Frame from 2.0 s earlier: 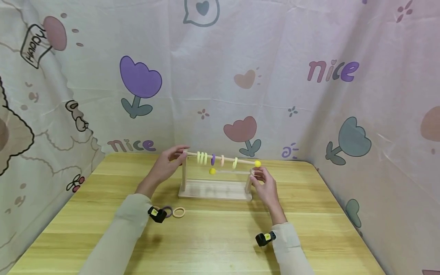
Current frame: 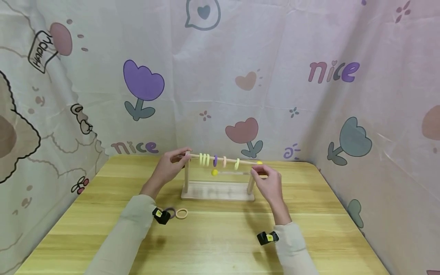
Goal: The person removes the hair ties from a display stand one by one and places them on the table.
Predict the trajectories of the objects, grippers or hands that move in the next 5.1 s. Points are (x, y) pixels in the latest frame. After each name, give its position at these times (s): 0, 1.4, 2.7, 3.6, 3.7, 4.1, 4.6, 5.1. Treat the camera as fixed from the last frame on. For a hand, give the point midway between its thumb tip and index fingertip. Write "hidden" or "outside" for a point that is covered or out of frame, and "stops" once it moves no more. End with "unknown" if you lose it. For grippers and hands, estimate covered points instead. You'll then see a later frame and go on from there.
pale yellow hair tie: (237, 164) (246, 164) (267, 166) (245, 182) (242, 185) (228, 192) (215, 201) (205, 207)
right hand: (248, 170) (246, 166) (269, 167) (245, 181) (241, 184) (227, 192) (213, 200) (204, 206)

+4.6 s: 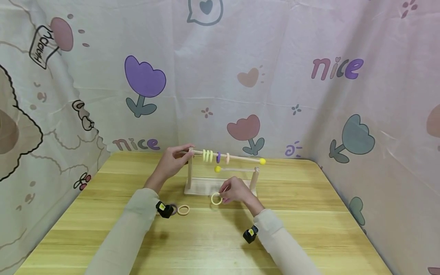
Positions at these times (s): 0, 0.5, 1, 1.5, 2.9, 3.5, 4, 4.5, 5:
pale yellow hair tie: (217, 199) (207, 205) (200, 208) (196, 208) stops
right hand: (215, 197) (205, 203) (198, 207) (194, 208) (194, 208) (194, 208) (203, 191) (221, 167) (225, 163)

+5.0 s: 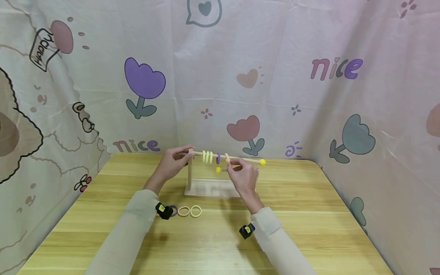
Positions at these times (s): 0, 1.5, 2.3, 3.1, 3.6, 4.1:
peach hair tie: (228, 158) (249, 160) (259, 161) (262, 162) (264, 163) (267, 162)
right hand: (225, 163) (249, 162) (260, 162) (263, 162) (266, 163) (271, 161)

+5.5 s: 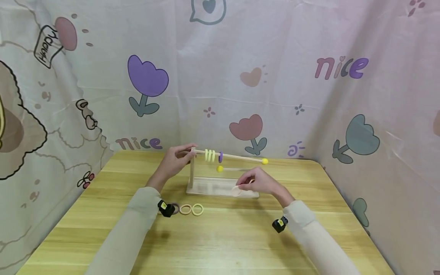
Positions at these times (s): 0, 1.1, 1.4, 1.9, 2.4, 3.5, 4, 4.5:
peach hair tie: (236, 191) (219, 202) (216, 204) (213, 207) (211, 208) stops
right hand: (234, 189) (216, 199) (212, 201) (209, 204) (206, 206) (205, 207) (208, 192) (216, 170)

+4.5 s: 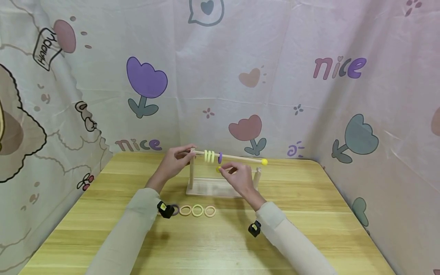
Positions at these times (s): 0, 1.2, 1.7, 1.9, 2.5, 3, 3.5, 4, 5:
purple hair tie: (220, 158) (223, 158) (226, 158) (230, 159) (239, 160) (248, 160) (255, 161) (261, 161) (269, 160)
right hand: (216, 170) (220, 163) (224, 162) (227, 163) (238, 164) (247, 164) (255, 165) (262, 165) (271, 162)

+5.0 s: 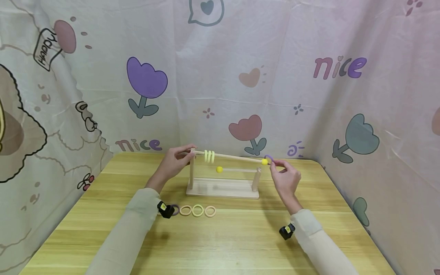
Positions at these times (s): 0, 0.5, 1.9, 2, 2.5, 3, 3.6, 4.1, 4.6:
purple hair tie: (269, 160) (274, 163) (261, 176) (260, 177) (252, 181) (242, 186) (233, 193) (230, 197) (227, 200)
right hand: (271, 162) (277, 165) (263, 177) (261, 178) (254, 182) (243, 186) (233, 192) (229, 195) (226, 199)

